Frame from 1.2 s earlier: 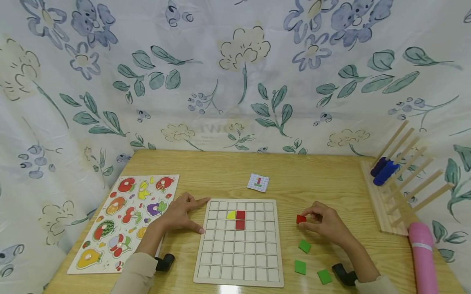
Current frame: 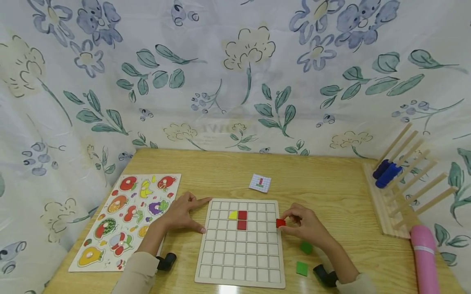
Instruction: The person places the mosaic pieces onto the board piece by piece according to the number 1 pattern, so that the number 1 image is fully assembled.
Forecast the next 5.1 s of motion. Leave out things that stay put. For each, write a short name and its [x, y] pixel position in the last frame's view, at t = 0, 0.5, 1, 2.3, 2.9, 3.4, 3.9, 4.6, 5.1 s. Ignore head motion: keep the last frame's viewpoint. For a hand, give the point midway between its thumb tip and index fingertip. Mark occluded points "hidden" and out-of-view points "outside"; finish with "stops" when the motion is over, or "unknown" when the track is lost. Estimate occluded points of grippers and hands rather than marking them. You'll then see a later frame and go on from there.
red square mosaic tile: [280, 223] [271, 225] [265, 226] [254, 225] [249, 226] [244, 226] [243, 227] [241, 235] [240, 235]
right hand: [275, 226] [265, 228] [259, 228] [247, 228] [243, 229] [238, 229] [237, 231] [236, 238] [234, 235]

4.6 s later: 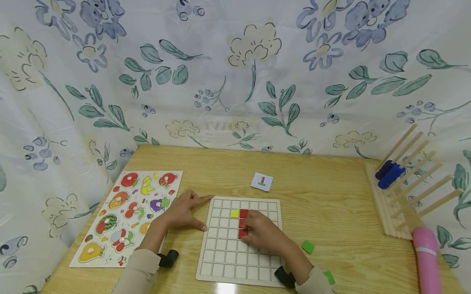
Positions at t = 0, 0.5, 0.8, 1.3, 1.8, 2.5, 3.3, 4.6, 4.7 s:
right hand: [238, 237] [236, 234] [241, 223] [263, 218] [286, 218] [295, 224] [294, 231] [298, 236] [299, 237]

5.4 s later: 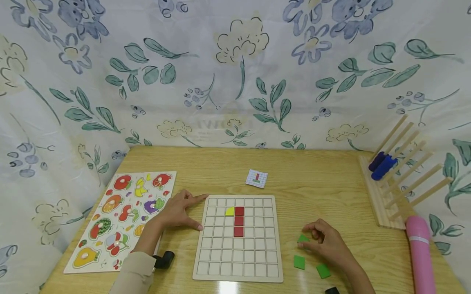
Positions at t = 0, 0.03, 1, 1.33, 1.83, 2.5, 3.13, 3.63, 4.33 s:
green square mosaic tile: [303, 240] [303, 240] [303, 240] [304, 239] [302, 235] [296, 231] [286, 230] [275, 231] [265, 228]
right hand: [295, 238] [296, 238] [297, 242] [298, 241] [295, 238] [290, 234] [279, 233] [268, 234] [260, 232]

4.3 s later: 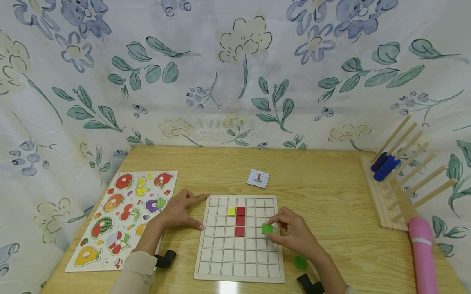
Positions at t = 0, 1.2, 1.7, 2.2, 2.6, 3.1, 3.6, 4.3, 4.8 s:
green square mosaic tile: [267, 229] [253, 227] [244, 229] [233, 231] [230, 241] stops
right hand: [262, 232] [248, 231] [238, 233] [227, 236] [224, 244] [224, 245] [222, 244] [229, 242] [242, 242]

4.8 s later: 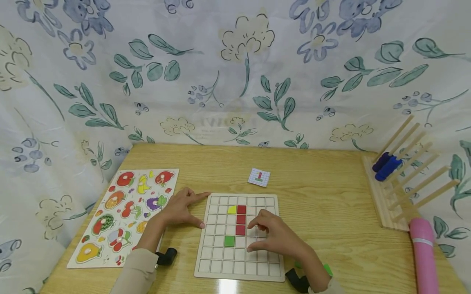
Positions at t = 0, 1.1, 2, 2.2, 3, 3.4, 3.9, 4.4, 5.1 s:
green square mosaic tile: [299, 265] [299, 265] [304, 261] [304, 260] [303, 260] [303, 259] [300, 253] [296, 242] [286, 239]
right hand: [242, 241] [276, 247] [291, 257] [292, 260] [295, 263] [295, 262] [292, 255] [287, 246] [278, 242]

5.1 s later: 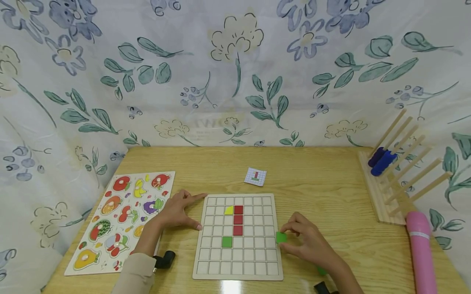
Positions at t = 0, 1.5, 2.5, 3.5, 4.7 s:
green square mosaic tile: [281, 238] [251, 233] [240, 234] [237, 240] [237, 241]
right hand: [274, 241] [246, 236] [234, 238] [232, 244] [231, 244]

